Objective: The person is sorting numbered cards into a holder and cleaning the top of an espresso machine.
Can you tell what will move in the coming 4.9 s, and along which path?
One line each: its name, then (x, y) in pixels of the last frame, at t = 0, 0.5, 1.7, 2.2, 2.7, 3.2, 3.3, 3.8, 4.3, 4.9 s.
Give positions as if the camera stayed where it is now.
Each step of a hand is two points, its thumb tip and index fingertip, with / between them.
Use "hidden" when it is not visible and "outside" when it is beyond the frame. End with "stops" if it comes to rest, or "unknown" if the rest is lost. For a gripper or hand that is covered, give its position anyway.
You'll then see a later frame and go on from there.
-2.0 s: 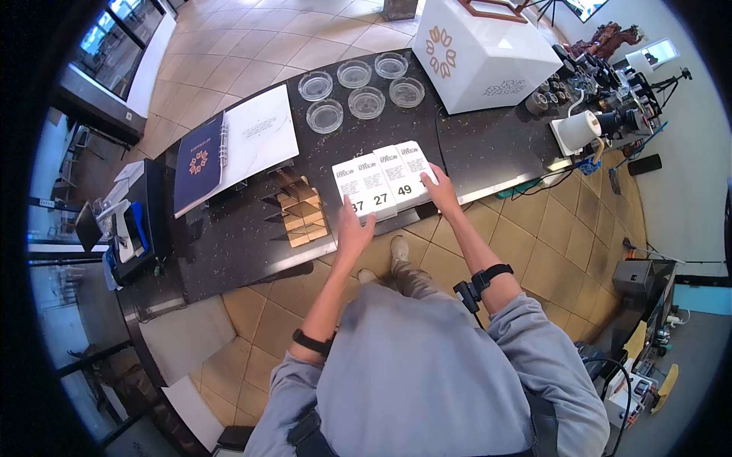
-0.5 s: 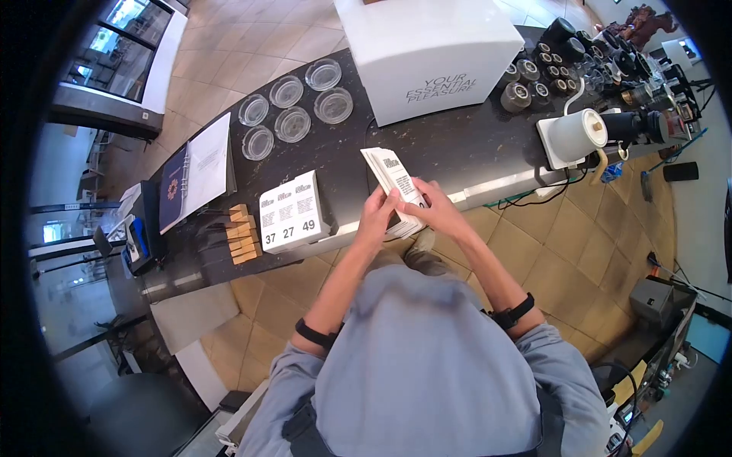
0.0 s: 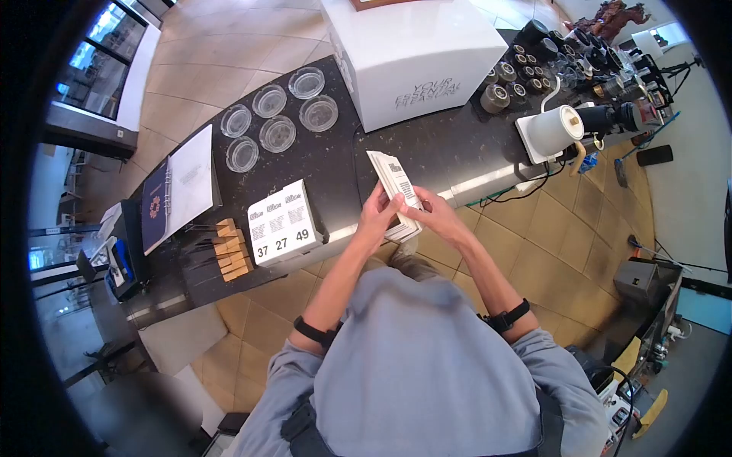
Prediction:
stack of white number cards, 12 in front: (396, 186) (401, 191) (504, 146) (509, 141) (516, 138) stops
stack of white number cards, 42 in front: hidden (383, 187) (476, 154) (490, 150) (498, 145) stops
stack of white number cards, 49 in front: (297, 215) (297, 215) (297, 215) (297, 215) (297, 215) (297, 215) (297, 215) (298, 214) (308, 204) (320, 187)
left hand: (401, 194)/(396, 177) (394, 198)/(396, 179) (475, 161)/(470, 153) (489, 155)/(485, 148) (498, 151)/(495, 145) (466, 157)/(457, 153) (430, 176)/(428, 171) (297, 256)/(299, 249) (286, 222)/(288, 214) (306, 192)/(315, 185)
right hand: (403, 207)/(403, 193) (401, 212)/(406, 194) (503, 159)/(515, 145) (507, 152)/(516, 135) (514, 147)/(521, 133) (505, 145)/(500, 141) (474, 154)/(469, 155) (309, 215)/(311, 207) (314, 203)/(305, 202) (321, 206)/(334, 174)

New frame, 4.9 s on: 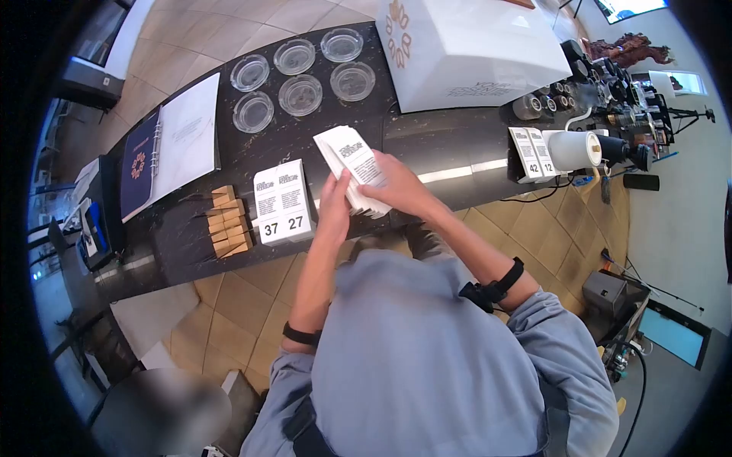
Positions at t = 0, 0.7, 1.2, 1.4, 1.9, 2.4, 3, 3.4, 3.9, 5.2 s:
stack of white number cards, 49 in front: (357, 167) (407, 164) (499, 155) (499, 152) (512, 150) (516, 154) stops
stack of white number cards, 32 in front: hidden (381, 166) (455, 169) (473, 166) (490, 158) (494, 156) stops
stack of white number cards, 27 in front: (293, 199) (293, 199) (293, 199) (293, 199) (293, 199) (293, 199) (293, 199) (293, 199) (313, 193) (378, 167)
left hand: (342, 170)/(349, 162) (384, 172)/(388, 164) (454, 170)/(450, 165) (469, 166)/(464, 162) (486, 158)/(477, 149) (491, 156)/(473, 141) (379, 198)/(359, 178) (302, 235)/(283, 226) (285, 221)/(274, 209) (356, 175)/(355, 163)
right hand: (360, 189)/(374, 154) (400, 184)/(407, 163) (492, 168)/(514, 148) (495, 167)/(512, 147) (513, 160)/(514, 145) (522, 183)/(526, 162) (462, 200)/(453, 193) (317, 213)/(314, 201) (319, 199)/(313, 184) (372, 193)/(396, 147)

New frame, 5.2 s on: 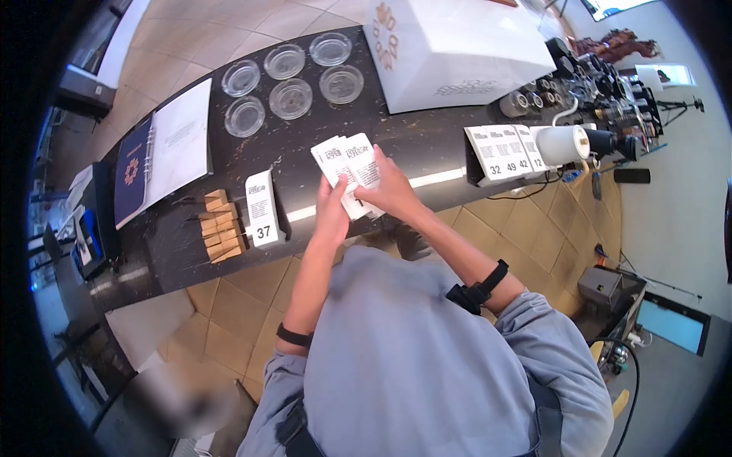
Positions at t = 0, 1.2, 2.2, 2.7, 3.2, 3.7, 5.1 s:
stack of white number cards, 27 in front: (364, 167) (460, 148) (466, 144) (465, 154) stops
stack of white number cards, 14 in front: (335, 169) (437, 162) (446, 157) stops
stack of white number cards, 37 in front: (262, 208) (262, 208) (262, 208) (262, 208) (257, 213) (283, 206) (348, 183)
left hand: (342, 175)/(341, 164) (433, 159)/(431, 156) (443, 153)/(437, 152) (320, 194)/(319, 186) (260, 248)/(251, 235) (268, 208)/(288, 196) (340, 194)/(338, 176)
right hand: (359, 192)/(381, 146) (465, 158)/(467, 143) (473, 167)/(468, 152) (408, 190)/(418, 196) (263, 211)/(269, 214) (287, 220)/(302, 194) (344, 207)/(359, 175)

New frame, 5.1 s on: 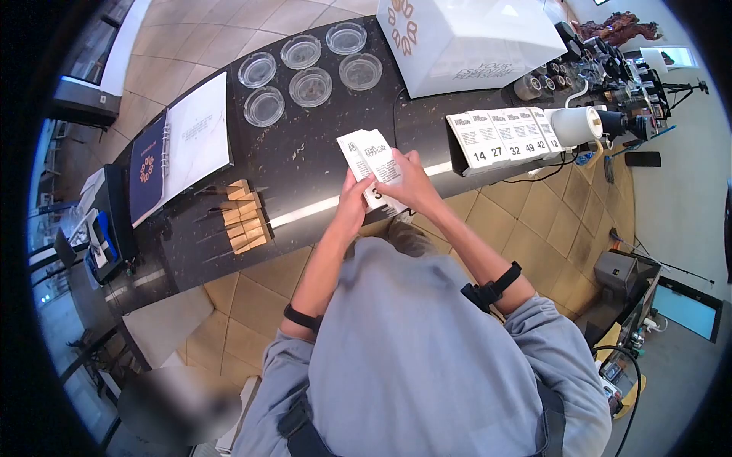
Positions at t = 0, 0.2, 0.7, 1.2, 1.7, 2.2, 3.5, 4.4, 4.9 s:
stack of white number cards, 37 in front: (379, 165) (377, 164) (386, 160) (393, 158) (439, 145) (439, 138) hidden (449, 141) (449, 141)
stack of white number cards, 05 in front: (355, 158) (351, 159) (362, 159) (370, 166) (407, 165) (419, 155) (425, 147) stops
small dark sign with wooden base: (258, 241) (258, 241) (258, 241) (258, 241) (258, 241) (258, 241) (258, 241) (250, 242) (397, 152)
small dark sign with wooden base: (242, 248) (242, 248) (242, 248) (242, 248) (242, 248) (242, 248) (242, 248) (236, 248) (304, 230)
left hand: (372, 175)/(368, 158) (370, 175)/(365, 157) (381, 171)/(373, 152) (382, 169)/(370, 151) (411, 165)/(405, 155) (417, 150)/(417, 146) (399, 167)/(383, 145) (217, 260)/(213, 256) (282, 237)/(279, 231)
right hand: (377, 187)/(390, 156) (376, 186)/(386, 158) (383, 182)/(391, 153) (389, 179)/(394, 155) (431, 163)/(455, 133) (440, 153)/(439, 133) (409, 127)/(406, 124) (243, 251)/(249, 243) (438, 154)/(437, 144)

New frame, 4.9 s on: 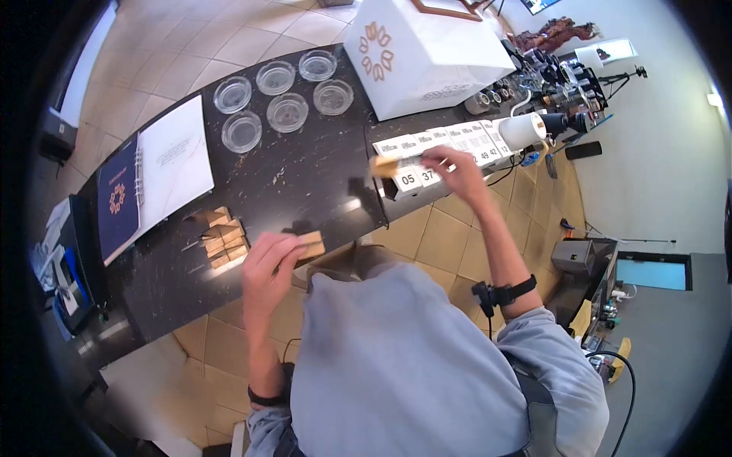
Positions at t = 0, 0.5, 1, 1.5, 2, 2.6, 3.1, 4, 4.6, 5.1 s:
small dark sign with wooden base: (384, 167) (462, 111) (464, 111) (451, 114) (456, 113) stops
small dark sign with wooden base: (310, 244) (441, 124) (464, 110) (478, 106) (448, 114) stops
small dark sign with wooden base: (236, 249) (236, 249) (236, 249) (236, 249) (236, 249) (236, 249) (236, 249) (245, 251) (392, 159) (443, 115)
small dark sign with wooden base: (218, 257) (218, 257) (218, 257) (218, 257) (218, 257) (218, 257) (218, 257) (223, 263) (324, 222) (426, 119)
left hand: (298, 250)/(297, 242) (451, 121)/(452, 114) (476, 106)/(472, 102) (482, 105)/(486, 95) (453, 124)/(441, 112) (448, 126)/(438, 114) (397, 166)/(396, 162) (206, 277)/(199, 275) (300, 209)/(291, 210) (438, 114)/(430, 110)
right hand: (424, 164)/(422, 156) (486, 111)/(484, 108) (486, 109)/(487, 95) (465, 120)/(468, 105) (463, 120)/(468, 107) (474, 124)/(474, 113) (445, 161)/(445, 165) (236, 253)/(242, 246) (450, 141)/(442, 139) (469, 112)/(466, 105)

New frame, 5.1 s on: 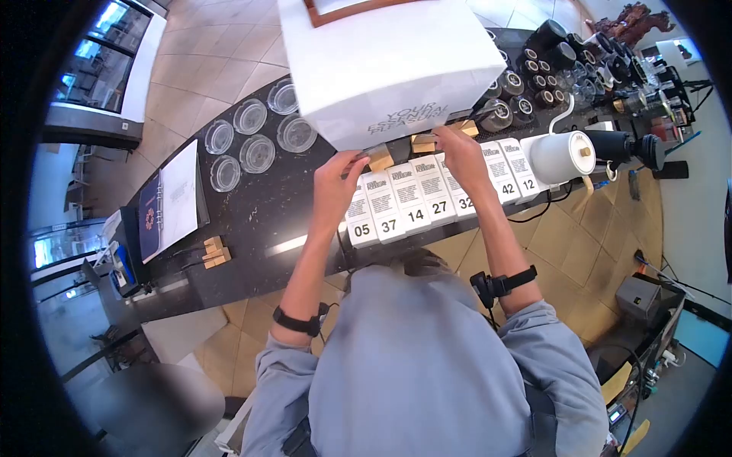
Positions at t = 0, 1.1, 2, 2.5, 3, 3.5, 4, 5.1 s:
small dark sign with wooden base: (380, 159) (406, 146) stops
small dark sign with wooden base: (221, 257) (221, 257) (221, 257) (221, 257) (219, 257) (252, 254) (380, 159) (388, 153)
small dark sign with wooden base: (210, 262) (210, 262) (210, 262) (210, 262) (210, 262) (229, 269) (313, 196) (365, 160)
left hand: (368, 162)/(363, 155) (405, 157)/(397, 147) (404, 157)/(399, 142) (289, 232)/(290, 221) (179, 285)/(163, 276) (193, 283)/(190, 278) (270, 211)/(268, 204) (357, 181)/(351, 164)
right hand: (443, 142)/(437, 134) (437, 166)/(433, 150) (434, 172)/(432, 149) (348, 219)/(344, 217) (194, 278)/(186, 268) (215, 253)/(218, 248) (378, 159)/(372, 153) (387, 186)/(384, 166)

